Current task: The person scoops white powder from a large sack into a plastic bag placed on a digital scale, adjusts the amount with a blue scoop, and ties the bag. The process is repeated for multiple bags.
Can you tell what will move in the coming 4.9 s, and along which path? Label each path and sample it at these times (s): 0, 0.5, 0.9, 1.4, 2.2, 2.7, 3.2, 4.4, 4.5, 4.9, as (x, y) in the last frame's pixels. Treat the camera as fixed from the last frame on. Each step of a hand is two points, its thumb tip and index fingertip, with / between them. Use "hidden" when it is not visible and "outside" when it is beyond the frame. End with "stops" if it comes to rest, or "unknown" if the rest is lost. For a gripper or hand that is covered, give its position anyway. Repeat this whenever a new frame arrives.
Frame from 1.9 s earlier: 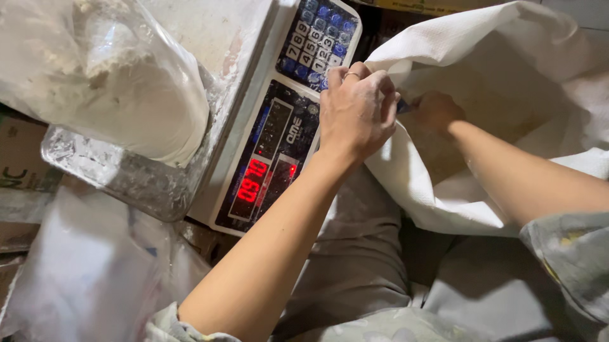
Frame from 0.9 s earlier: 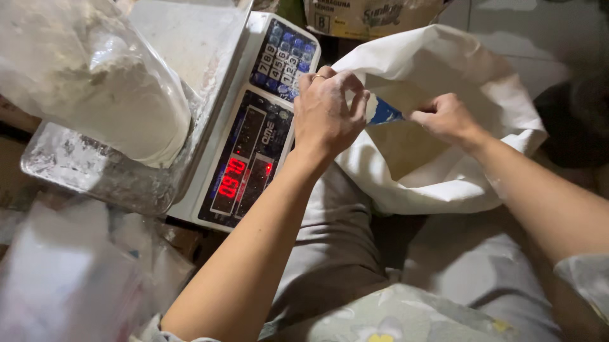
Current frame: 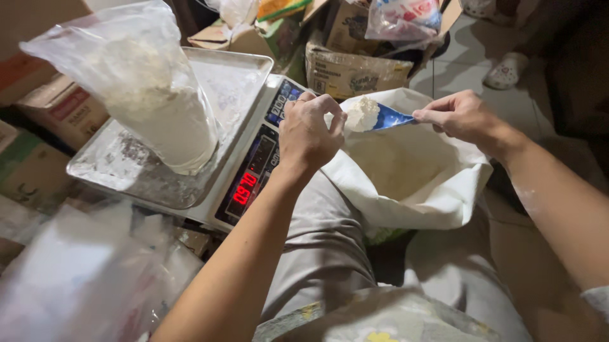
blue plastic scoop: (390, 118) (343, 65) outside outside (142, 11) outside (153, 4) (160, 3) (159, 2) (163, 6)
clear plastic bag of white powder: (143, 90) (143, 90) (143, 90) (164, 99) (163, 103) (162, 106) (161, 105) (154, 105) stops
left hand: (343, 117)/(337, 117) (279, 80)/(275, 80) (164, 29)/(155, 26) (38, 55)/(44, 38) (55, 53)/(51, 50) (52, 51)/(47, 47) (44, 63)/(40, 44) (34, 60)/(27, 39) (34, 60)/(27, 39) (34, 58)/(31, 42)
right hand: (416, 116)/(417, 124) (380, 52)/(381, 63) outside outside (177, 6)/outside outside outside outside outside outside

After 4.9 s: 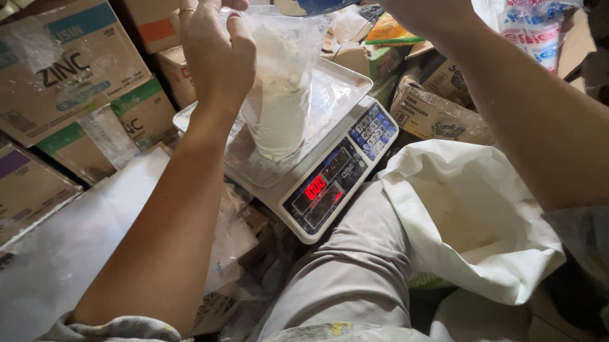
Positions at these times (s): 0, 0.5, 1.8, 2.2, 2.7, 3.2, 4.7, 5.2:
blue plastic scoop: (322, 6) (347, 7) (501, 146) (506, 191) (511, 203) (514, 197) (422, 178) (234, 205)
left hand: (232, 20)/(237, 7) (261, 9)/outside (424, 104)/(430, 102) (450, 161)/(456, 153) (451, 182)/(458, 168) (450, 228)/(481, 206) (374, 165)/(375, 161) (223, 176)/(213, 160)
right hand: (398, 6)/(407, 15) (417, 8)/(419, 21) (504, 154)/(501, 160) (513, 204)/(514, 206) (512, 231)/(511, 222) (515, 227)/(513, 225) (445, 197)/(438, 200) (262, 214)/(263, 215)

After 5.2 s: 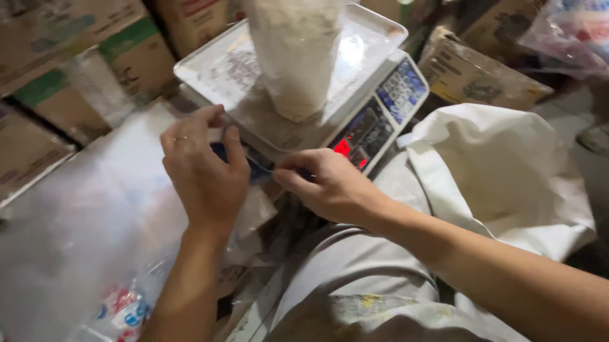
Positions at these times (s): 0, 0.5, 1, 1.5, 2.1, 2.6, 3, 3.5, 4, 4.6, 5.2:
blue plastic scoop: (253, 165) (97, 164) (98, 180) (116, 138) stops
clear plastic bag of white powder: (297, 49) (297, 49) (297, 49) (297, 49) (297, 49) (293, 28) (289, 24) (287, 4) outside outside outside
left hand: (231, 129)/(219, 109) (141, 147)/(130, 135) (146, 163)/(136, 152) (174, 123)/(168, 110) outside outside outside outside outside outside outside
right hand: (278, 175)/(278, 176) (164, 180)/(163, 182) (179, 212)/(169, 187) (225, 182)/(215, 146) outside outside outside outside outside outside outside

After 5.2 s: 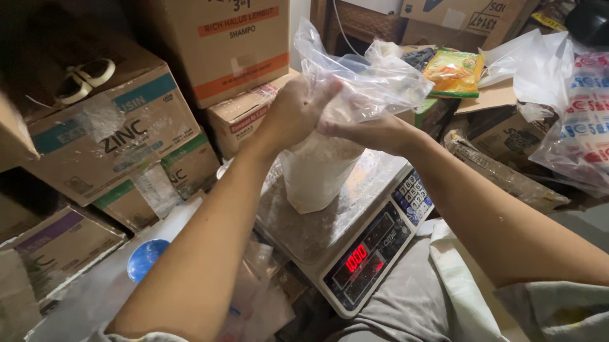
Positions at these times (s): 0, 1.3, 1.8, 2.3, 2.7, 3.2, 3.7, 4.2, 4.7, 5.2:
clear plastic bag of white powder: (324, 143) (340, 160) (334, 174) (346, 174) (346, 173) (351, 176) (349, 172) (363, 170) (411, 110) (348, 167)
left hand: (339, 88)/(331, 95) (357, 107)/(360, 119) (351, 128)/(349, 108) (361, 120)/(363, 119) (362, 139)/(362, 141) (350, 159)/(359, 144) (351, 145)/(358, 141) (378, 100)/(387, 102) (360, 90)/(368, 86) (356, 102)/(363, 96)
right hand: (324, 129)/(334, 96) (343, 36)/(370, 43) (348, 115)/(316, 86) (373, 117)/(341, 90) (385, 145)/(395, 123) (394, 171)/(419, 172) (392, 147)/(381, 154) (368, 156)/(349, 164) (361, 113)/(360, 130) (368, 104)/(372, 121)

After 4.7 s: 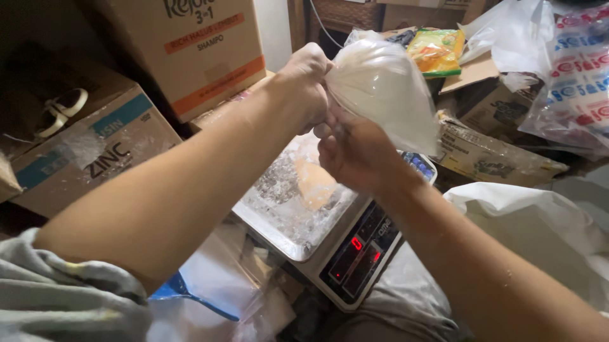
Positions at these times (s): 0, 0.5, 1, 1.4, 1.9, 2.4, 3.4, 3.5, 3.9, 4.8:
clear plastic bag of white powder: (383, 93) (325, 157) (336, 171) (334, 179) (344, 181) (329, 182) (338, 169) stops
left hand: (334, 79)/(341, 74) (327, 91)/(334, 85) (340, 117)/(336, 111) (329, 116)/(330, 100) (328, 131)/(337, 106) (315, 116)/(295, 101) (321, 118)/(317, 109) (326, 121)/(323, 113) (332, 117)/(332, 123) (328, 109)/(330, 103)
right hand: (334, 102)/(334, 120) (339, 92)/(346, 109) (347, 93)/(338, 113) (339, 118)/(334, 106) (333, 120)/(335, 107) (327, 110)/(344, 99) (348, 124)/(353, 92) (352, 125)/(356, 87) (341, 126)/(333, 95) (339, 114)/(348, 120)

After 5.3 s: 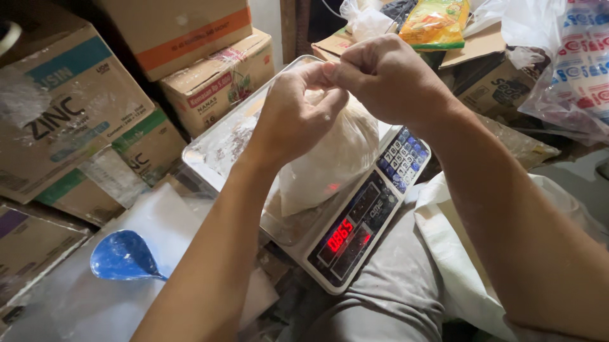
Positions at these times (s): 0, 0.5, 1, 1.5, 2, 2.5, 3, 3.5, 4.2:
clear plastic bag of white powder: (331, 152) (327, 161) (326, 168) (282, 156) (382, 160) (502, 199) outside outside outside
left hand: (341, 87)/(346, 81) (335, 82)/(341, 96) (332, 68)/(340, 85) (366, 99)/(377, 110) (404, 54)/(408, 62) (419, 159)/(443, 159) (553, 248)/(558, 256) outside outside
right hand: (332, 66)/(349, 93) (332, 61)/(338, 86) (327, 82)/(335, 76) (323, 95)/(334, 91) (375, 30)/(384, 38) (580, 89)/(593, 84) outside outside outside

